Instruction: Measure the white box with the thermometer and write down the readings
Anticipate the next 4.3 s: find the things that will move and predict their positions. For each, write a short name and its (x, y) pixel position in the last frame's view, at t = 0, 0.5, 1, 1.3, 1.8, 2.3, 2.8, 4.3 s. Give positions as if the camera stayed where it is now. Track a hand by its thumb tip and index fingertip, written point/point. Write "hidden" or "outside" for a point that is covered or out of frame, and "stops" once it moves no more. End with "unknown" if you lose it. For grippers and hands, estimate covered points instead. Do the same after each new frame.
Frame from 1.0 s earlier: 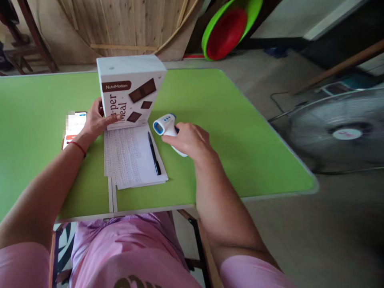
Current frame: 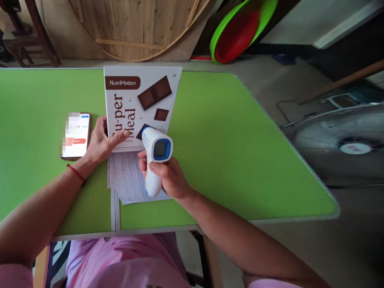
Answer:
white Super Meal box: (140, 107) (140, 108) (140, 108) (140, 108) (133, 93) (134, 96) (137, 98) (137, 98)
white and blue infrared thermometer: (156, 157) (155, 157) (154, 157) (154, 158) (195, 142) (177, 146) (176, 147) (180, 142)
black pen: (160, 166) (160, 166) (160, 166) (160, 166) (160, 166) (160, 166) (160, 166) (169, 166)
left hand: (128, 135)/(117, 119) (128, 133)/(117, 120) (129, 133)/(121, 123) (129, 133)/(121, 124) (127, 126)/(115, 112) (124, 125)/(115, 107) (159, 188)/(153, 194) (149, 199)/(154, 192)
right hand: (145, 164)/(139, 159) (144, 163)/(140, 161) (142, 163)/(140, 163) (141, 163)/(138, 159) (171, 150)/(176, 152) (163, 152)/(168, 158) (163, 154)/(171, 158) (162, 150)/(156, 143)

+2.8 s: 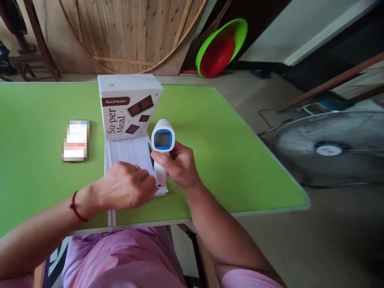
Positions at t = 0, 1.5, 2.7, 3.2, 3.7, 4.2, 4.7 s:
black pen: (151, 156) (160, 167) (177, 177) stops
left hand: (149, 182)/(145, 187) (143, 196)/(148, 190) (140, 193)/(140, 189) stops
right hand: (151, 153)/(159, 157) (154, 153)/(148, 147) (147, 170)/(152, 173) stops

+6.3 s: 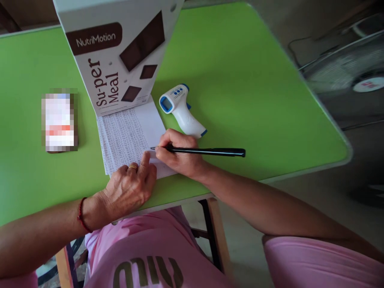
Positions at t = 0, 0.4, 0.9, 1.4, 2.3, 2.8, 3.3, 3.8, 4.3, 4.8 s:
white Super Meal box: (119, 55) (119, 55) (119, 55) (119, 55) (119, 55) (119, 55) (121, 60) (122, 64) stops
white and blue infrared thermometer: (181, 109) (181, 109) (181, 109) (181, 109) (181, 109) (177, 115) (239, 74) (156, 131) stops
black pen: (197, 150) (197, 150) (196, 150) (191, 155) (164, 171) stops
left hand: (147, 175)/(148, 169) (148, 175)/(148, 169) (148, 176)/(148, 168) (148, 175)/(146, 169) (155, 185)/(147, 191) (106, 99)/(68, 89) unknown
right hand: (155, 146)/(164, 152) (154, 146)/(162, 151) (154, 145)/(162, 151) (160, 138)/(159, 137) (170, 128)/(175, 105) (166, 124)/(180, 124) (194, 106)/(186, 91) (149, 143)/(143, 135) (142, 143)/(136, 134) (140, 141)/(139, 137)

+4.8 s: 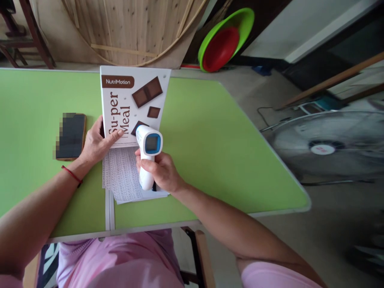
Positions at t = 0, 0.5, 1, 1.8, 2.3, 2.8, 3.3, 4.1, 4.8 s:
white Super Meal box: (133, 106) (134, 105) (132, 106) (132, 114) stops
white and blue infrared thermometer: (148, 154) (150, 153) (161, 148) (187, 142) (168, 143) stops
black pen: (154, 186) (154, 186) (154, 186) (154, 186) (154, 186) (154, 186) (145, 173) (195, 171) (175, 178)
left hand: (125, 130)/(117, 126) (125, 131)/(117, 125) (121, 132)/(113, 125) (114, 128)/(108, 116) (160, 213)/(157, 215) (162, 222)/(175, 214) (185, 256)/(191, 255) (153, 206)/(160, 186) (154, 208)/(159, 190)
right hand: (137, 160)/(137, 158) (140, 158)/(138, 155) (151, 158)/(158, 154) (171, 149)/(178, 149) (162, 148)/(171, 150) (163, 147)/(160, 146) (153, 159)/(153, 165) (160, 170)/(163, 170) (153, 172)/(157, 177)

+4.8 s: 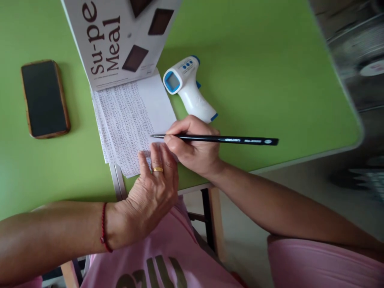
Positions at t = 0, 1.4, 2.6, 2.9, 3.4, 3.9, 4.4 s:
black pen: (215, 139) (216, 139) (221, 137) (222, 138) (219, 137) (219, 137) (189, 136)
right hand: (164, 134)/(170, 141) (167, 136)/(172, 143) (172, 133)/(176, 139) (172, 134)/(177, 140) (172, 133)/(176, 138) (171, 132)/(175, 139) (172, 117)/(156, 114)

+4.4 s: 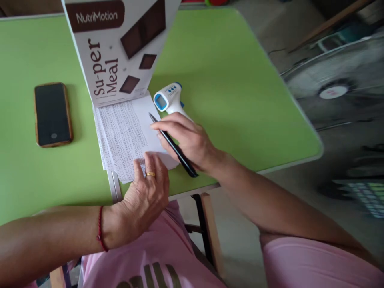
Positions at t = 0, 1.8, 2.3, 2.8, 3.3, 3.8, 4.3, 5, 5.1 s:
white Super Meal box: (121, 46) (128, 49) (124, 45) (126, 43) (125, 44) (122, 46) (129, 32) (111, 33) (111, 33)
white and blue infrared thermometer: (172, 102) (161, 118) (158, 115) (153, 115) (153, 116) (194, 87) (206, 78) (166, 110) (167, 110)
black pen: (173, 146) hidden (155, 136) stops
left hand: (160, 183)/(163, 161) (117, 89)/(105, 85) (113, 89)/(106, 94) (113, 89)/(107, 89) (114, 91)/(107, 86) (112, 89)/(104, 82) (114, 85)/(88, 55) (106, 86)/(58, 22) (143, 113)/(128, 56)
right hand: (161, 130)/(148, 128) (155, 130)/(142, 122) (151, 120)/(139, 119) (146, 123)/(137, 123) (143, 128)/(142, 128) (170, 106)/(179, 106) (184, 98)/(192, 98) (162, 121)/(171, 120) (161, 121)/(172, 121)

